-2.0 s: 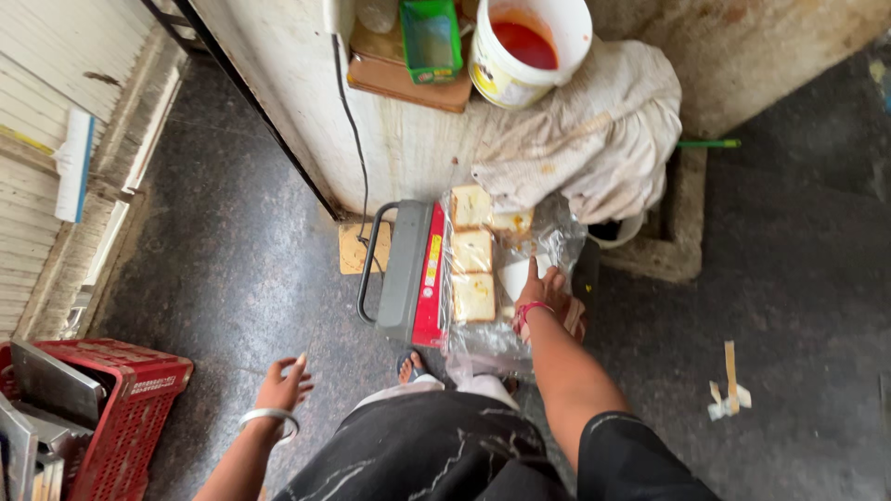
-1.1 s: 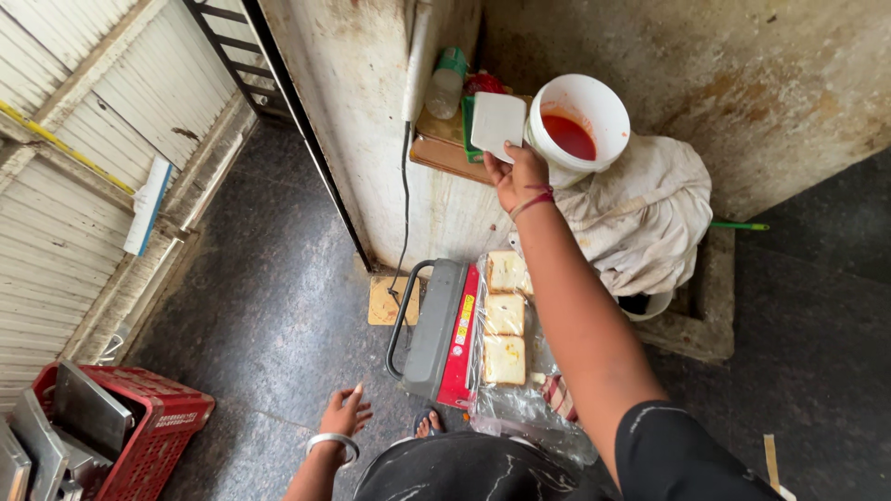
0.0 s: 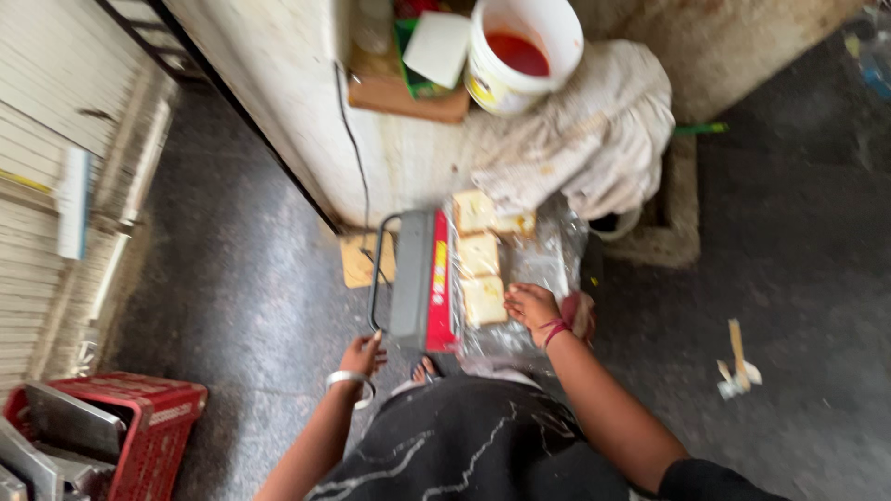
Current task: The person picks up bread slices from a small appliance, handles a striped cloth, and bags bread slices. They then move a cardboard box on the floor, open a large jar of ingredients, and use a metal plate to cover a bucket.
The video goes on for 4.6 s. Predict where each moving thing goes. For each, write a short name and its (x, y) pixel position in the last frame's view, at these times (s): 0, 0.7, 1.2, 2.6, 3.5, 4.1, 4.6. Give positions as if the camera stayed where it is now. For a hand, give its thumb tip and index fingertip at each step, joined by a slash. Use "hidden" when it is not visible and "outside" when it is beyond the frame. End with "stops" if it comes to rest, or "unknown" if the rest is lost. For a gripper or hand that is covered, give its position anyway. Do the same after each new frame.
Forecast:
red striped cloth: (579, 315) (635, 319) (877, 351) outside outside outside outside
left hand: (381, 329)/(380, 335) (471, 341)/(459, 343) (474, 367)/(468, 375) (573, 473)/(558, 466) outside outside outside
right hand: (514, 289)/(512, 286) (567, 339)/(584, 322) (724, 301)/(706, 287) outside outside outside outside

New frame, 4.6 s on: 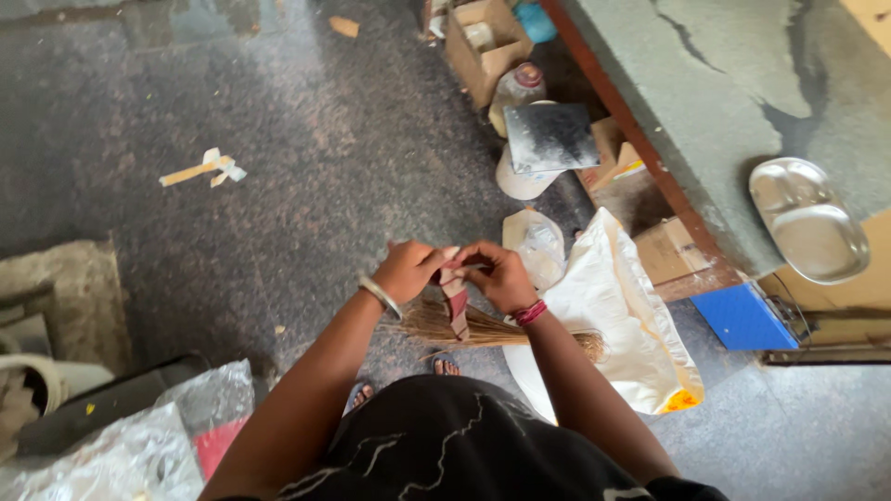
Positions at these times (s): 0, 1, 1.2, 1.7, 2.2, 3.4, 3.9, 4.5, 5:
red striped cloth: (454, 295) (507, 261) (495, 263) (562, 288) (869, 75) (667, 181) hidden hidden hidden
clear plastic bag of white bread slices: (111, 466) (111, 466) (111, 466) (111, 466) (111, 466) (111, 466) (111, 466) (111, 466) outside
left hand: (451, 251)/(434, 271) (399, 179)/(414, 201) (404, 195)/(415, 218) (450, 296)/(453, 287) (413, 290)/(410, 289) (316, 441)/(315, 435) outside outside outside
right hand: (460, 269)/(459, 260) (592, 250)/(597, 252) (589, 260)/(592, 251) (641, 251)/(631, 243) outside (400, 334)/(396, 334) (274, 438)/(274, 439) (163, 464)/(168, 466) (94, 492)/(103, 485)

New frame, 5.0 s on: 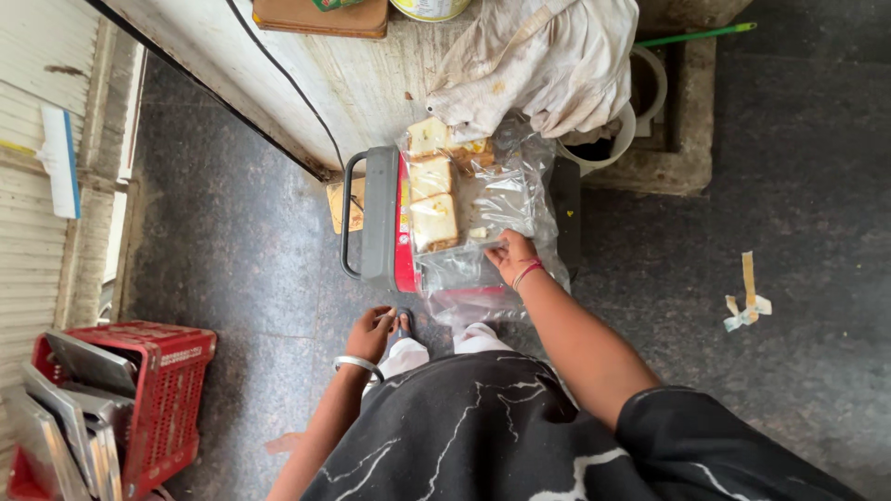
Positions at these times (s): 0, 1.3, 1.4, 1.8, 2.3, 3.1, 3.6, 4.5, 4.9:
clear plastic bag of white bread slices: (459, 192) (552, 234) (540, 239) (504, 223) (459, 201) (446, 203) (465, 199) (456, 181) (474, 218)
rectangular metal tray: (480, 188) (572, 217) (559, 222) (518, 205) (483, 161) (466, 154) (496, 156) (486, 132) (496, 154)
left hand: (393, 311)/(391, 309) (417, 300)/(400, 284) (413, 296)/(396, 280) (386, 297)/(371, 281) (392, 269)/(383, 252) (404, 271)/(395, 257) (399, 277)/(389, 263) (486, 210)/(466, 185) (460, 147)/(449, 138)
right hand: (504, 232)/(504, 234) (635, 199)/(630, 186) (612, 185)/(611, 181) (537, 156)/(566, 165) (479, 173)/(496, 161) (451, 173)/(467, 145) (489, 160)/(493, 131) (495, 162)/(503, 122) (511, 182)/(512, 158)

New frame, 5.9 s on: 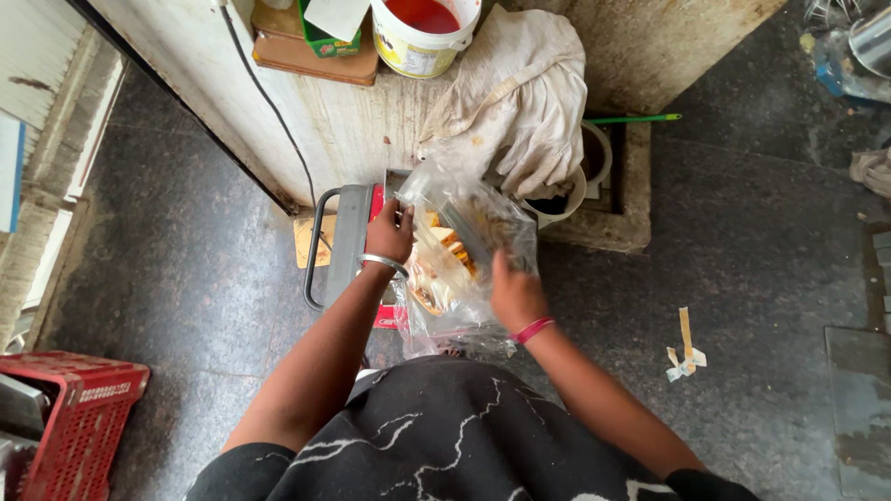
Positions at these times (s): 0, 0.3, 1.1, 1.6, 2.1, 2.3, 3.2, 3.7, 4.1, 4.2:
clear plastic bag of white bread slices: (452, 257) (455, 253) (446, 254) (457, 258) (494, 244) (504, 239) (515, 217) (524, 217) (521, 227) (514, 231)
rectangular metal tray: (476, 237) (482, 211) (560, 242) (659, 211) (699, 193) (703, 194) (622, 45) hidden hidden hidden
left hand: (411, 211)/(405, 216) (397, 215)/(393, 222) (410, 208)/(404, 209) (428, 241)/(410, 238) (516, 274)/(479, 273) (538, 277)/(506, 262) (584, 232)/(556, 235) (596, 256)/(571, 268) (555, 236)/(525, 262) (550, 236)/(517, 263)
right hand: (499, 272)/(497, 250) (525, 246)/(521, 224) (616, 298)/(623, 301) (727, 286)/(721, 272) (762, 223)/(744, 217) (754, 213)/(738, 208) (663, 49)/(655, 61) (604, 149)/(600, 148) (595, 167)/(592, 172) (592, 170)/(590, 175)

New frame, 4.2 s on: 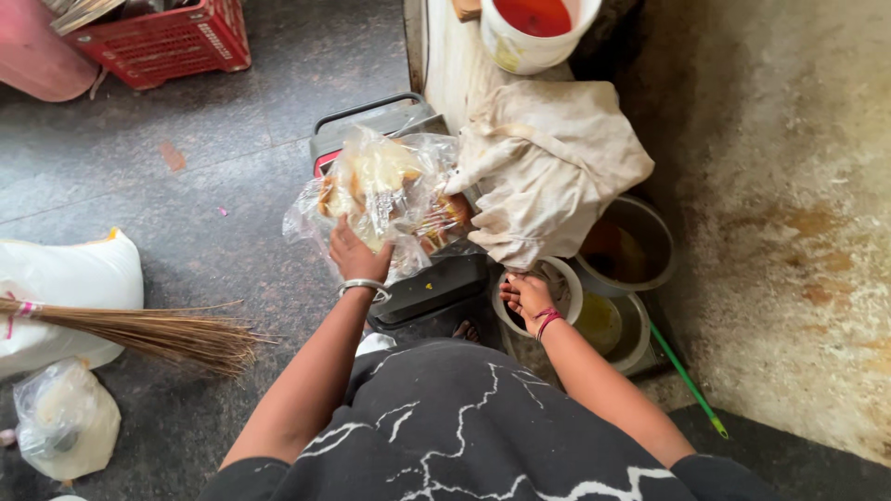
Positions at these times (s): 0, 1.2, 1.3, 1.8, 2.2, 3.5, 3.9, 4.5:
clear plastic bag of white bread slices: (369, 192) (307, 143) (299, 139) (152, 64) (62, 28) (189, 54) (264, 84) (289, 120)
rectangular metal tray: (328, 203) (328, 203) (328, 203) (328, 203) (289, 144) (205, 171) (269, 126) (331, 145)
clear plastic bag of orange-brown stuffed bread: (445, 220) (445, 220) (445, 220) (445, 220) (423, 229) (441, 238) (450, 192) (440, 201)
left hand: (393, 241)/(344, 213) (269, 120)/(276, 133) (252, 108)/(264, 120) outside outside outside (264, 24)/(265, 38) (290, 112)/(281, 121)
right hand: (510, 276)/(507, 279) (325, 210)/(319, 201) (359, 236)/(355, 232) (362, 283)/(356, 290) (336, 244)/(325, 246) (376, 253)/(395, 256) (411, 151)/(466, 122) (430, 156)/(474, 143)

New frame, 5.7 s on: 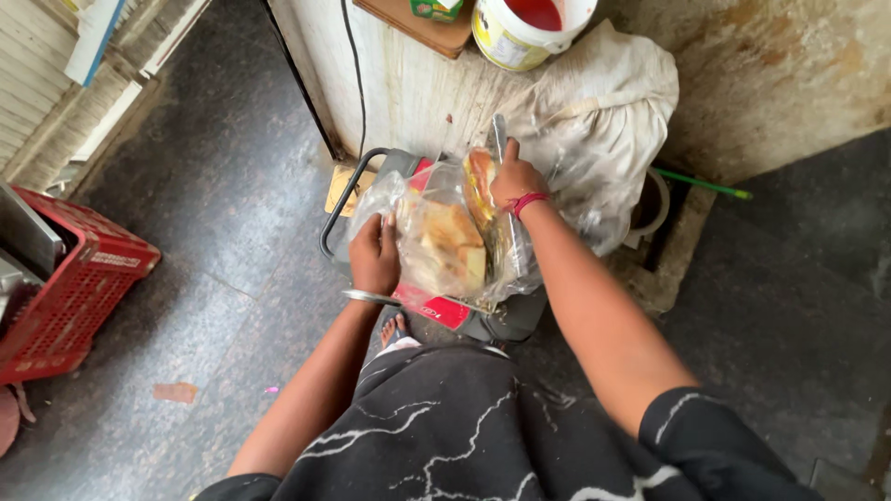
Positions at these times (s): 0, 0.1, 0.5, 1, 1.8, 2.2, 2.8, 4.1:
clear plastic bag of white bread slices: (436, 239) (438, 239) (450, 259) (477, 247) stops
rectangular metal tray: (504, 202) (505, 204) (534, 221) (565, 211) (596, 218) (598, 218) (592, 188) (565, 147)
clear plastic bag of orange-brown stuffed bread: (482, 188) (482, 184) (494, 190) (499, 189) (515, 193) (516, 193) (497, 194) (502, 206)
left hand: (390, 215)/(385, 233) (396, 219)/(390, 237) (454, 234)/(429, 222) (506, 239)/(493, 238) (512, 268)/(512, 260) (477, 243)/(469, 241) (479, 228)/(480, 201) (479, 232)/(489, 215)
right hand: (497, 176)/(519, 146) (504, 179)/(520, 146) (518, 227)/(535, 197) (551, 242)/(545, 228) (547, 218)/(556, 191) (555, 230)/(569, 203) (536, 227)/(542, 189) (558, 218)/(550, 192)

